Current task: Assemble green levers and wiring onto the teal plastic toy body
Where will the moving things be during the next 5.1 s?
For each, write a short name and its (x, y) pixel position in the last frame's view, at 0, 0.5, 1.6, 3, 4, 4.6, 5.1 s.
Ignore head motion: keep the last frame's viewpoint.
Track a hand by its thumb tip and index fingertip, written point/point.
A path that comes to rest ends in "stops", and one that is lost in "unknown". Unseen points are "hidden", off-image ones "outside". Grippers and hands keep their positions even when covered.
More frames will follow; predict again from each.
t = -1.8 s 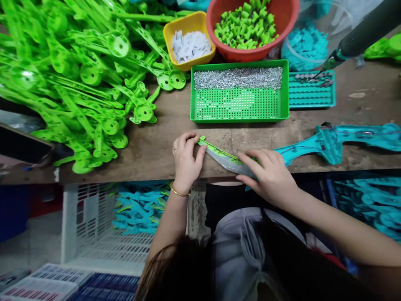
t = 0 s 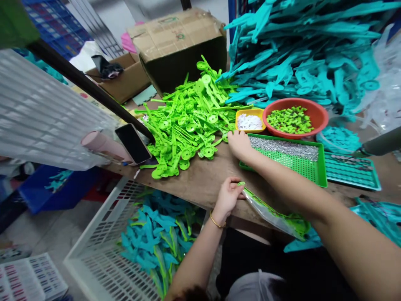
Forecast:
teal plastic toy body: (374, 219) (374, 219) (374, 219) (374, 219) (374, 219) (382, 202) (379, 199)
green lever half with open channel: (273, 211) (271, 208) (255, 194) hidden hidden hidden hidden
translucent plastic blade: (269, 217) (267, 213) (257, 202) (265, 210) (265, 212) (266, 213) (268, 215)
green lever cover half: (223, 139) (271, 164) (276, 189) (271, 204) stops
left hand: (248, 184)/(240, 182) (248, 186)/(244, 182) (250, 190)/(244, 181) (250, 191)/(244, 182) (253, 191)/(244, 182) (262, 200)/(253, 190) (262, 201)/(254, 194)
right hand: (233, 137)/(231, 136) (281, 189)/(285, 175) (261, 209)/(256, 196) (288, 223)/(280, 209) (278, 218)/(281, 215) (272, 214)/(279, 218) (277, 215)/(275, 218)

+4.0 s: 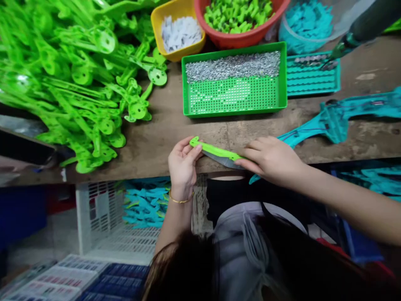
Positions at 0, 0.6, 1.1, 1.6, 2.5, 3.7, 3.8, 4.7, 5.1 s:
teal plastic toy body: (333, 120) (338, 104) (335, 102) (348, 94) (339, 104) (350, 116) (351, 114) (341, 122) (341, 122)
translucent plastic blade: (223, 161) (220, 167) (222, 168) hidden hidden (207, 158) (205, 157) hidden hidden
green lever cover half: (226, 154) (225, 155) (223, 156) (214, 156) (219, 161) (215, 151) (213, 149) (244, 131) (264, 119)
left hand: (203, 146)/(194, 138) (214, 152)/(205, 144) (214, 153)/(208, 147) (199, 150)/(194, 148) (230, 166)/(223, 158) (269, 166)/(258, 166) (265, 166)/(254, 165) unknown
right hand: (236, 163)/(241, 157) (229, 161)/(240, 160) (234, 160)/(235, 162) (207, 157)/(210, 158) (251, 165)/(251, 154) (238, 143)/(242, 142) (238, 143)/(241, 142) outside outside

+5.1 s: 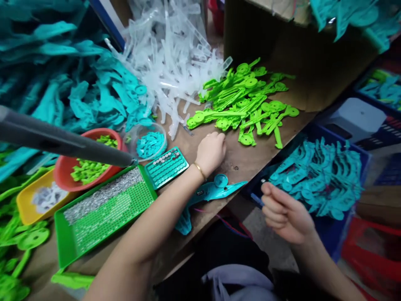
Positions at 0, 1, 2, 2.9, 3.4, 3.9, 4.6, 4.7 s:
green lever half with open channel: (210, 118) hidden (229, 161) (227, 161) (227, 155) stops
thin wire with small LED: (254, 184) (253, 182) (234, 188) (226, 155) stops
right hand: (272, 189)/(269, 194) (260, 185)/(259, 188) (243, 190)/(241, 188) (230, 147)/(231, 148) (229, 148)/(229, 150) stops

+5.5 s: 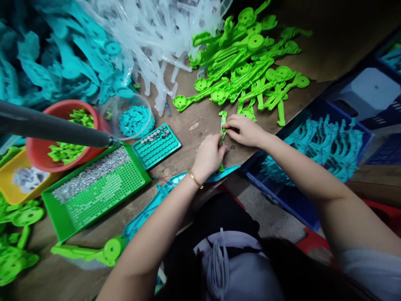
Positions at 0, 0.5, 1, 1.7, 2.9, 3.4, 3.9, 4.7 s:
green lever half with open channel: (222, 138) (222, 147) (223, 146) (222, 143) (223, 142) (221, 140) (221, 139) (221, 144)
thin wire with small LED: (222, 135) (222, 145) (223, 147) stops
left hand: (223, 145)/(224, 139) (217, 147)/(222, 145) (218, 148)/(221, 149) (218, 156)/(222, 150) (218, 157)/(222, 151) (218, 158)/(221, 154) (218, 157)/(222, 155) (217, 162)/(216, 161)
right hand: (228, 130)/(221, 130) (227, 144)/(222, 144) (226, 151)/(222, 148) (226, 147)/(226, 149) (229, 152)/(221, 149) (224, 151)/(224, 151) (223, 150)/(223, 151) (224, 139)/(223, 139)

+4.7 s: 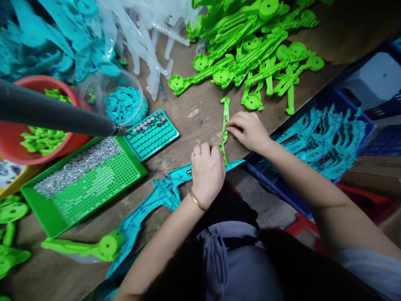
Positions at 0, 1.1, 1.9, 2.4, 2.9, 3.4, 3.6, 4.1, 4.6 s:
translucent plastic blade: (80, 258) (73, 257) (75, 252) stops
green lever cover half: (84, 249) (76, 248) (78, 242) stops
thin wire with small LED: (223, 138) (223, 146) (223, 146) (222, 145) (222, 146) (223, 145) stops
left hand: (220, 153)/(218, 152) (216, 162)/(212, 162) (217, 160)/(218, 157) (219, 160)/(220, 153) (220, 161)/(223, 153) stops
right hand: (227, 128)/(225, 128) (226, 136)/(231, 137) (229, 144)/(226, 142) (226, 144)/(226, 145) (226, 149)/(222, 149) (231, 147)/(226, 146) (231, 137)/(228, 137) (227, 134)/(225, 134) (233, 137)/(226, 134)

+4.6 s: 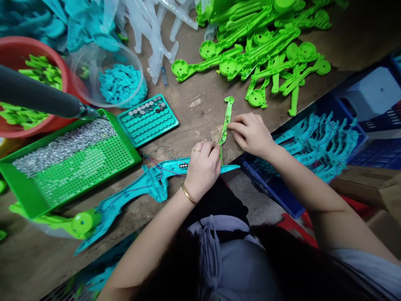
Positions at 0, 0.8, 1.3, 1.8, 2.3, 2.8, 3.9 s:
teal plastic toy body: (154, 181) (155, 181) (154, 182) (143, 184) (134, 189) (143, 179) (147, 183)
translucent plastic blade: (53, 232) (51, 232) (50, 232) (48, 233) (49, 235) (47, 234) (44, 237)
thin wire with small LED: (222, 137) (216, 149) (213, 153) (203, 159) (192, 164) (193, 162) (200, 167)
left hand: (219, 155)/(222, 149) (212, 166)/(209, 164) (198, 168)/(202, 162) (183, 169)/(192, 165) (179, 166)/(191, 165) (184, 163)/(190, 166) (162, 184)/(165, 174)
right hand: (233, 132)/(226, 128) (220, 150)/(220, 148) (218, 148)/(222, 148) (216, 153)/(210, 152) (198, 172)/(196, 165) (195, 176)/(194, 165) (161, 156)/(159, 156)

